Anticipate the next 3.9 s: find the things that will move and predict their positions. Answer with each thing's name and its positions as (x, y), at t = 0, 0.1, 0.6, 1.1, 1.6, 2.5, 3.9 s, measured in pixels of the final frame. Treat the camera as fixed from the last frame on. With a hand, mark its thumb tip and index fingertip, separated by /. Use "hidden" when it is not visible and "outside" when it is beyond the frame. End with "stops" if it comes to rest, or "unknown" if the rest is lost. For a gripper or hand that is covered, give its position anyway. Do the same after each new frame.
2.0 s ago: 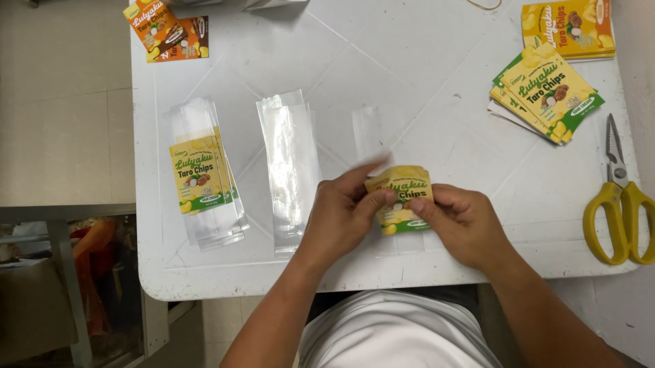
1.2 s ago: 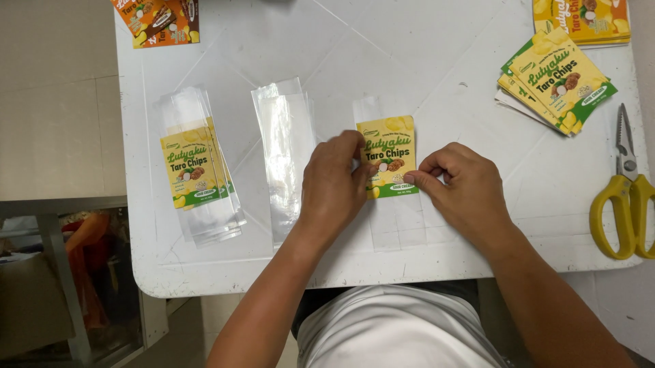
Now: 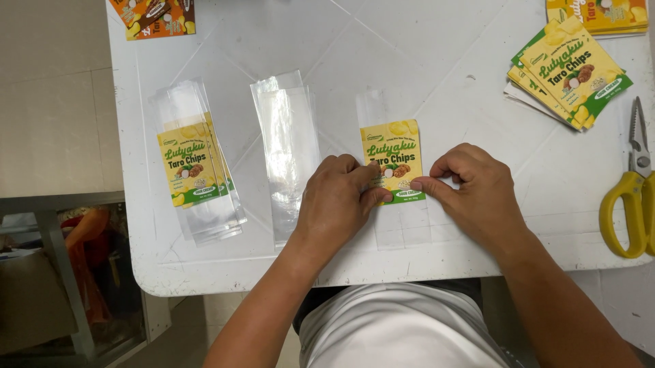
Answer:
yellow-green taro chips label: (393, 162) (393, 162) (393, 161) (394, 162) (394, 163) (393, 163) (388, 137)
clear plastic bag: (393, 169) (393, 169) (393, 169) (393, 169) (393, 169) (393, 169) (392, 151)
left hand: (384, 191)/(377, 169) (384, 192)/(377, 169) (386, 191)/(382, 153) (382, 189)/(382, 151) (382, 192)/(382, 154) (382, 193)/(381, 152) (375, 188)/(332, 117)
right hand: (419, 180)/(435, 180) (417, 181)/(436, 180) (419, 181)/(435, 179) (418, 182)/(435, 180) (417, 183)/(435, 179) (415, 181)/(433, 178) (400, 142)/(404, 131)

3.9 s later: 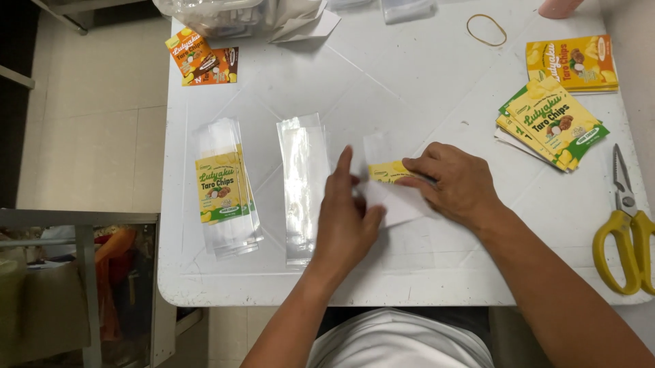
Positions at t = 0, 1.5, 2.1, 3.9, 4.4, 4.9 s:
yellow-green taro chips label: (394, 172) (211, 160) (226, 183) stops
clear plastic bag: (394, 181) (211, 173) (227, 187) stops
white backing paper: (395, 203) (229, 316) (287, 107) hidden hidden hidden
clear plastic bag: (305, 187) (305, 187) (305, 187) (307, 198) (303, 210) (402, 199)
small bunch of yellow-green taro chips labels: (556, 122) (556, 122) (556, 122) hidden hidden (547, 165)
left hand: (379, 212)/(344, 151) (211, 335)/(205, 333) (275, 149)/(271, 127) (322, 294)/(318, 238) (340, 322)/(318, 241) (285, 280)/(289, 255)
right hand: (402, 175)/(406, 165) (228, 229)/(189, 223) (456, 239)/(460, 216) unknown

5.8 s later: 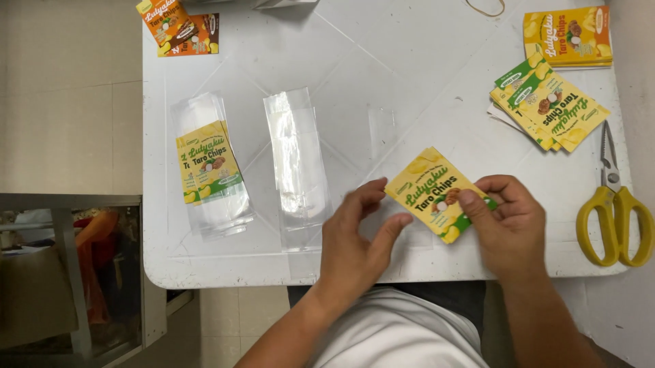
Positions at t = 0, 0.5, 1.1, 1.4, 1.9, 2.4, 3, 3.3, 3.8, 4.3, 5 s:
yellow-green taro chips label: (434, 194) (422, 183) (408, 184) (397, 184) (366, 189) (388, 212) (389, 219) (390, 218) (391, 217) (392, 212) (394, 209)
small bunch of yellow-green taro chips labels: (441, 195) (428, 181) (459, 162) (547, 102) stops
left hand: (408, 217)/(385, 195) (406, 196)/(375, 198) (395, 188)/(367, 197) (374, 185)/(374, 180) (357, 185)/(351, 178) (411, 202)/(390, 207) (418, 211)/(392, 217) (421, 211)/(394, 215) (423, 211)/(397, 215) (424, 208)/(396, 215) (423, 205)/(399, 213)
right hand: (463, 196)/(471, 191) (442, 195)/(441, 185) (475, 175)/(480, 172) (563, 105)/(586, 94) (407, 230)/(416, 182) (416, 215)/(415, 201) (429, 217)/(444, 202) (433, 215)/(447, 202) (434, 215)/(448, 204) (437, 213)/(451, 209) (437, 208)/(449, 208)

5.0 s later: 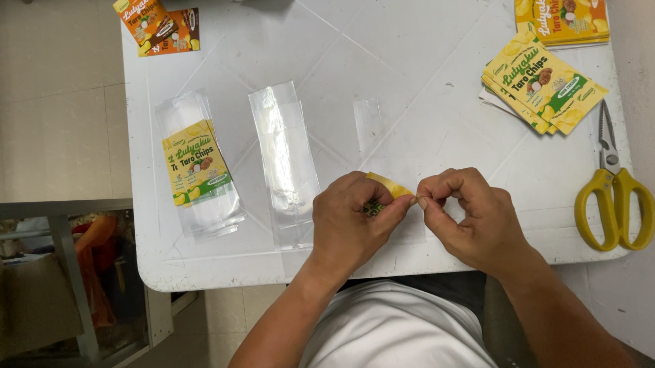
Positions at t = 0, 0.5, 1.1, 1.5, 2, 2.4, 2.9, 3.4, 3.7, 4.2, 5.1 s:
yellow-green taro chips label: (381, 204) (385, 198) (383, 197) (383, 198) (385, 199) (394, 180) (388, 179) (390, 173) (399, 182) (399, 199) (381, 158)
left hand: (410, 198)/(386, 208) (419, 196)/(394, 201) (417, 195)/(388, 199) (416, 194)/(388, 200) (415, 195)/(390, 205) (400, 185)/(393, 180) (416, 197)/(423, 198) (410, 194)/(415, 202) (410, 203)/(413, 207) (395, 198)/(397, 199) (382, 177)/(355, 123)
right hand: (425, 201)/(437, 200) (432, 200)/(449, 190) (431, 199)/(448, 187) (431, 200)/(447, 191) (428, 199)/(444, 192) (444, 194)/(470, 182) (431, 193)/(455, 187) (428, 196)/(447, 193) (438, 189)/(455, 179) (398, 246)/(388, 202) (409, 170)/(413, 171)

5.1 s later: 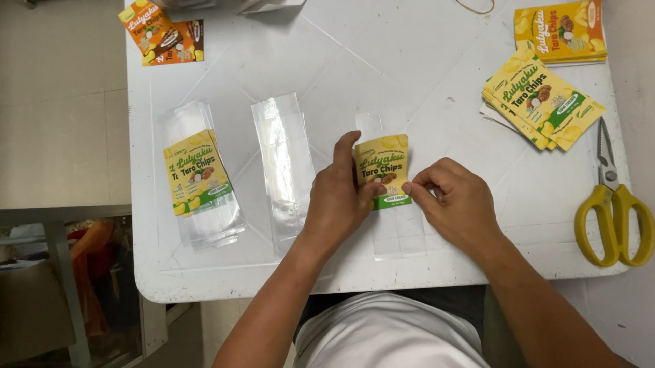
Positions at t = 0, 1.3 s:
left hand: (386, 191)/(359, 136) (390, 203)/(381, 176)
right hand: (412, 184)/(416, 185) (409, 200)/(422, 199)

